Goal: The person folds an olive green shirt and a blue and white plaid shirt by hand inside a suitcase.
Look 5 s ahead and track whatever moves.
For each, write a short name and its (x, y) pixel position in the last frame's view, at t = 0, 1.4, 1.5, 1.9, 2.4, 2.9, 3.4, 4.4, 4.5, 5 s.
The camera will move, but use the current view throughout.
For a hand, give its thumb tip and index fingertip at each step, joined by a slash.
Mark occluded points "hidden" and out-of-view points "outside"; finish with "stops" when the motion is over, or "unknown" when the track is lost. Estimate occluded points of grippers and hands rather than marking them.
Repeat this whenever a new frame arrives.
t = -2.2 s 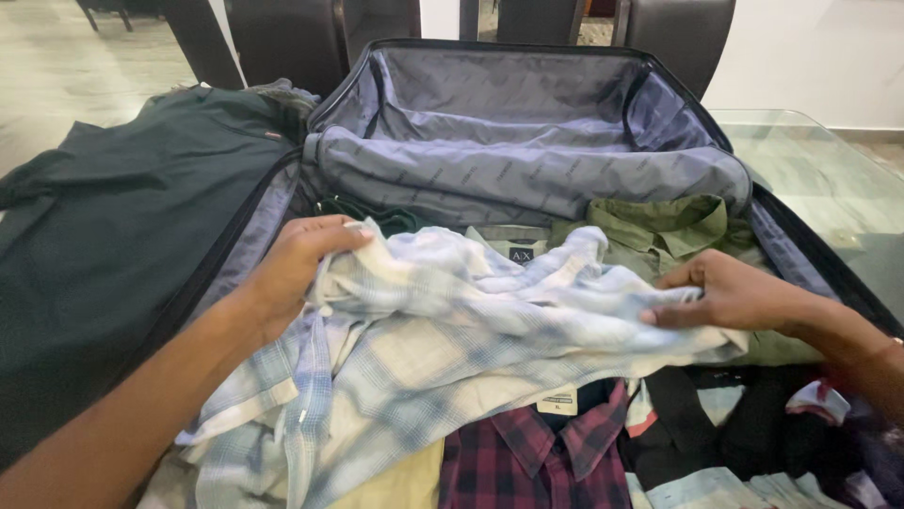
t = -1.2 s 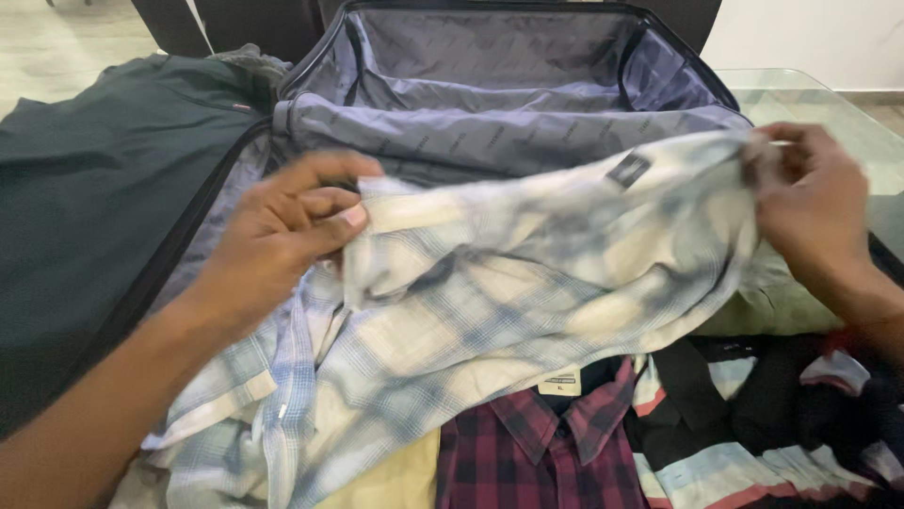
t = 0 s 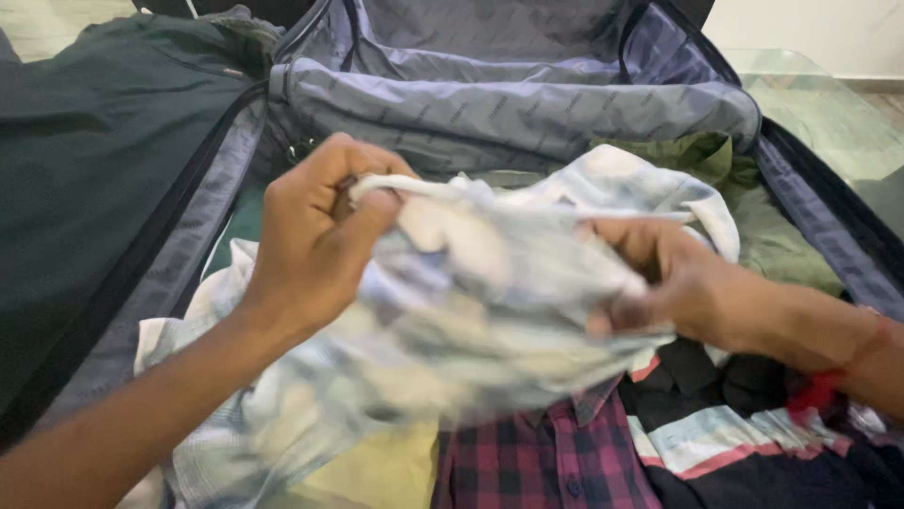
blue and white plaid shirt: (445, 304) (462, 269) (469, 270) (455, 277) (450, 268) (459, 244) (474, 225) (461, 300) (461, 305) (445, 303)
left hand: (387, 197)/(393, 193) (277, 163)/(245, 116) (268, 143)/(228, 108) (266, 139)/(235, 123) (290, 185)/(282, 152) (306, 123)/(388, 155) (199, 84)/(232, 71) (280, 292)/(290, 266) (237, 355)/(305, 270) (326, 262)/(329, 151)
right hand: (592, 329)/(545, 275) (737, 195)/(731, 179) (768, 160)/(772, 137) (699, 216)/(738, 154) (779, 127)/(713, 172) (809, 85)/(695, 95) (902, 58)/(874, 63) (757, 288)/(772, 260) (808, 321)/(777, 256) (716, 299)/(702, 134)

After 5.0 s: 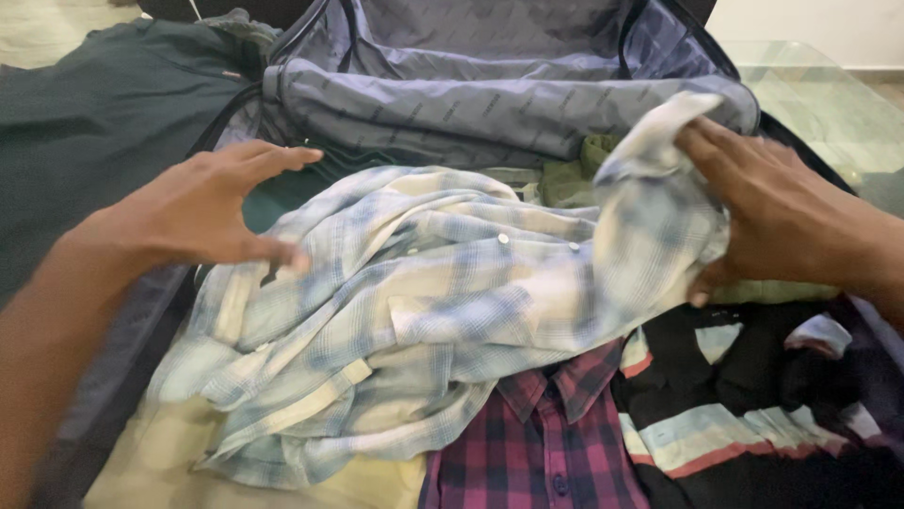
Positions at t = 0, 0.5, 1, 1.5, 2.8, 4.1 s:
blue and white plaid shirt: (431, 304) (434, 304) (471, 322) (477, 311) (492, 320) (495, 275)
left hand: (305, 265)/(309, 154) (300, 196)/(282, 210) (357, 216)/(339, 204) (487, 451)/(521, 431) (471, 491)/(543, 438) (304, 122)/(312, 144)
right hand: (700, 298)/(682, 133) (690, 278)/(652, 271) (671, 244)/(716, 258) (545, 362)/(517, 322) (618, 399)/(602, 377) (713, 187)/(692, 156)

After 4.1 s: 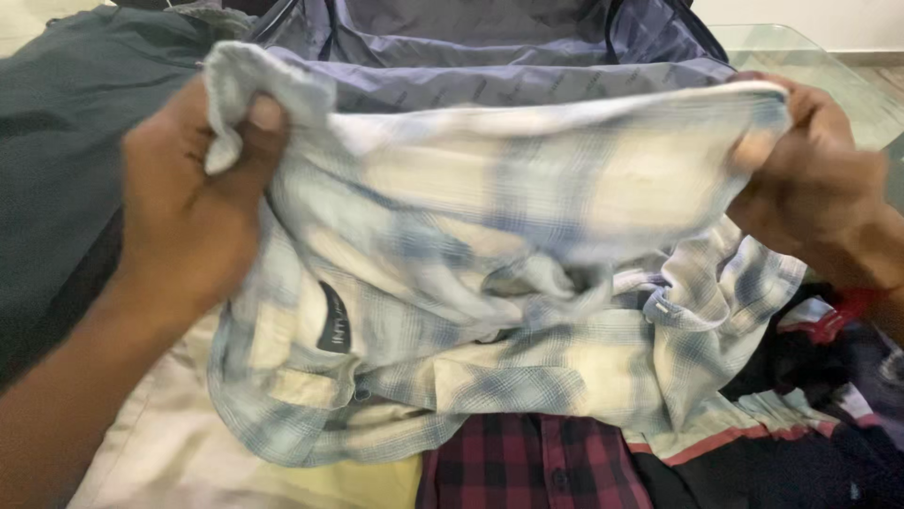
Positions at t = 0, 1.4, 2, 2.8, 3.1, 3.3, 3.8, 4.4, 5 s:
blue and white plaid shirt: (480, 262) (505, 276) (502, 330) (500, 332) (511, 343) (515, 315) (519, 227) (510, 218) (490, 190)
left hand: (274, 102)/(285, 126) (234, 157)/(229, 155) (433, 313)/(454, 216) (384, 256)/(399, 219) (366, 238)/(386, 203) (396, 198)/(406, 175) (412, 81)/(423, 70) (369, 94)/(380, 99) (359, 39)/(374, 55)
right hand: (702, 168)/(681, 137) (686, 141)/(695, 147) (562, 332)/(510, 270) (634, 287)/(634, 280) (599, 293)/(597, 272) (595, 212)/(595, 199) (555, 32)/(591, 20) (611, 127)/(625, 102) (622, 92)/(613, 71)

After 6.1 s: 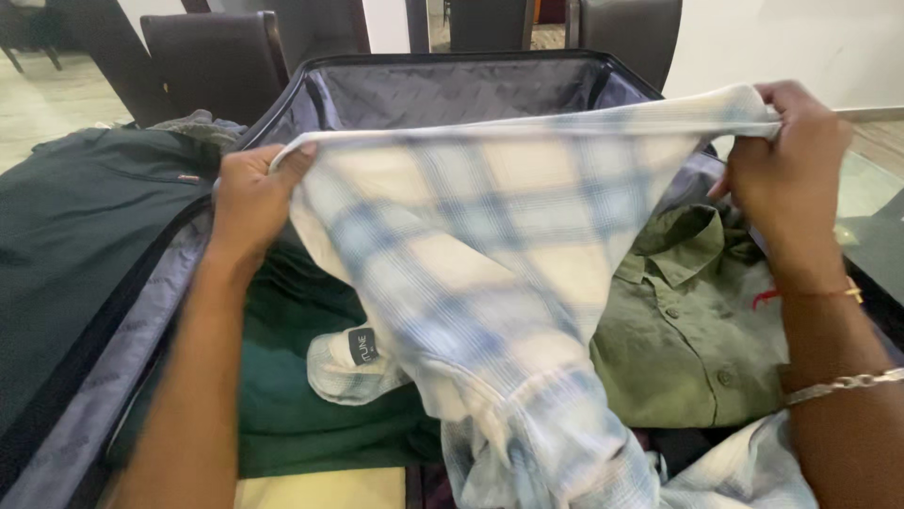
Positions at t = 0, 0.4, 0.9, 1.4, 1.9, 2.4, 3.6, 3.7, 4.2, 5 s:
blue and white plaid shirt: (494, 297) (508, 324) (493, 338) (502, 361) (501, 349) (518, 341) (571, 313) (597, 321) (576, 343) (560, 317)
left hand: (314, 157)/(312, 176) (373, 267)/(384, 214) (320, 263)/(317, 200) (530, 256)/(528, 208) (431, 187)/(459, 205) (413, 211)/(385, 152) (457, 220)/(447, 193) (425, 235)/(408, 212) (367, 303)/(325, 283) (345, 291)/(348, 236)
right hand: (746, 121)/(739, 119) (787, 86)/(686, 102) (644, 183)/(641, 182) (544, 258)/(566, 243) (566, 245)/(577, 220) (616, 178)/(598, 197) (791, 104)/(774, 104) (816, 116)/(804, 115) (582, 272)/(569, 218) (719, 207)/(722, 200)

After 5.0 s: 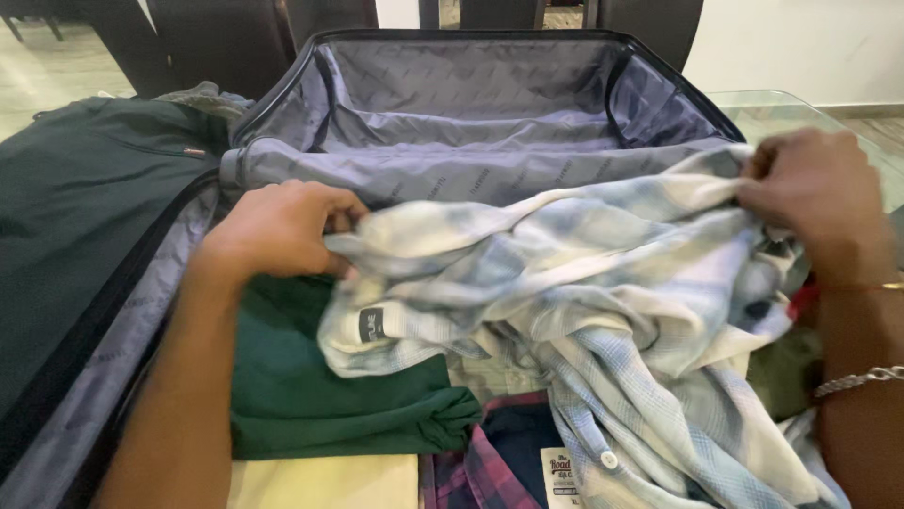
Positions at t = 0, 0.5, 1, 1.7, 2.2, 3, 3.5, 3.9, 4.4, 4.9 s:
blue and white plaid shirt: (579, 304) (589, 313) (586, 308) (526, 304) (540, 310) (545, 282) (490, 249) (480, 244) (500, 278) (535, 283)
left hand: (356, 271)/(360, 214) (475, 217)/(473, 197) (430, 221)/(428, 198) (275, 228)/(256, 179) (360, 361)/(373, 302) (355, 145)/(363, 149) (209, 92)/(233, 112) (123, 109)/(147, 125) (236, 164)/(224, 164) (364, 225)/(331, 181)
right hand: (752, 192)/(755, 184) (552, 258)/(548, 204) (535, 256)/(550, 141) (573, 379)/(531, 301) (628, 224)/(624, 205) (579, 372)/(571, 312) (586, 296)/(572, 218) (700, 210)/(693, 203) (718, 208)/(731, 194) (687, 196)/(687, 188)

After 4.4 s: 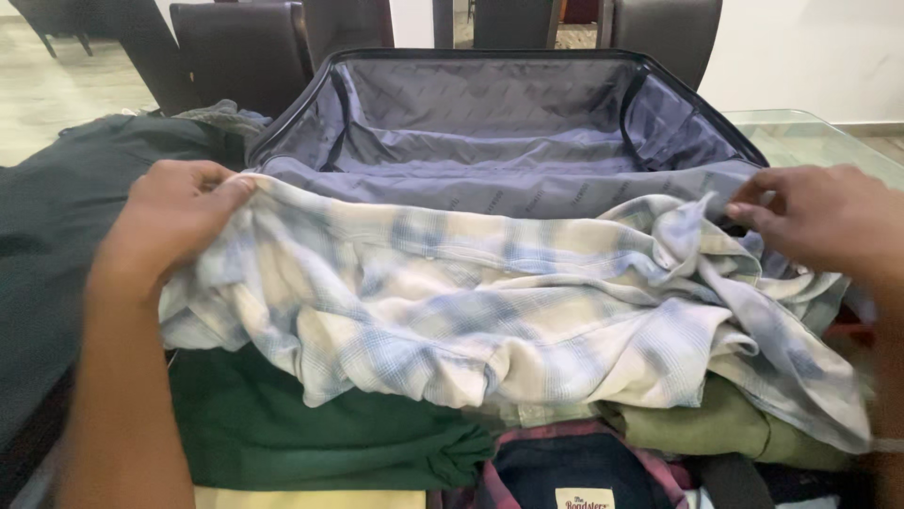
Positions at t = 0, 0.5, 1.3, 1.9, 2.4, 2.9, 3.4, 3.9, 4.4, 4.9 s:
blue and white plaid shirt: (508, 297) (544, 301) (538, 313) (535, 327) (538, 327) (528, 330) (524, 324) (556, 330) (549, 327) (548, 335)
left hand: (249, 184)/(236, 183) (373, 245)/(341, 201) (419, 454)/(427, 410) (459, 425)/(459, 381) (338, 302)/(362, 238) (330, 251)/(326, 247) (345, 284)/(340, 257) (377, 300)/(355, 269) (368, 224)/(369, 216) (383, 212)/(389, 207)
right hand: (730, 227)/(744, 213) (699, 215)/(699, 207) (711, 327)/(683, 298) (683, 371)/(625, 310) (793, 361)/(753, 319) (498, 321)/(480, 244) (621, 260)/(627, 254) (422, 325)/(425, 306) (394, 328)/(396, 315) (394, 318)/(396, 293)

